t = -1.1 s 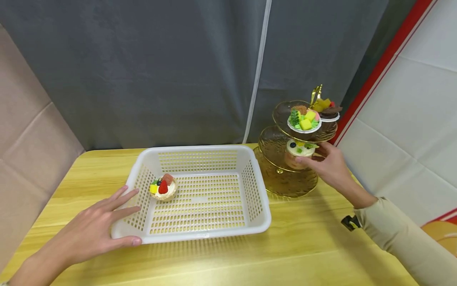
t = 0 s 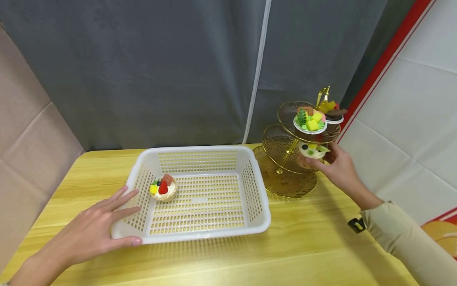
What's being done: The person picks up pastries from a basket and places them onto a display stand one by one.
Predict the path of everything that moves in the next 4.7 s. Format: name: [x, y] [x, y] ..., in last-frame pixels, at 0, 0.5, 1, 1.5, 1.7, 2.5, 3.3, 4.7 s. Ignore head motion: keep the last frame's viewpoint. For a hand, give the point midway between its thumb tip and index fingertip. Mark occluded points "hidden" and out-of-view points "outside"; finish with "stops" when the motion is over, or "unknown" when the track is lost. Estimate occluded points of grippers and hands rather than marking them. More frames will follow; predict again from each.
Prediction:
right hand: [315, 150] [324, 153] [290, 163] [245, 161] [233, 161] [194, 170] [167, 184] [162, 188]

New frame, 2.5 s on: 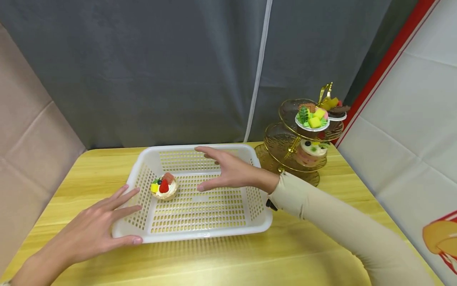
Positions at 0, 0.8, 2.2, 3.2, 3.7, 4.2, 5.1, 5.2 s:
cream tart with strawberry, mango and biscuit: [164, 188] [164, 188] [164, 188] [182, 187] [203, 183] [233, 171] [280, 155] [283, 154]
right hand: [195, 169] [168, 183] [162, 187] [179, 186] [200, 180] [232, 169] [283, 152] [286, 151]

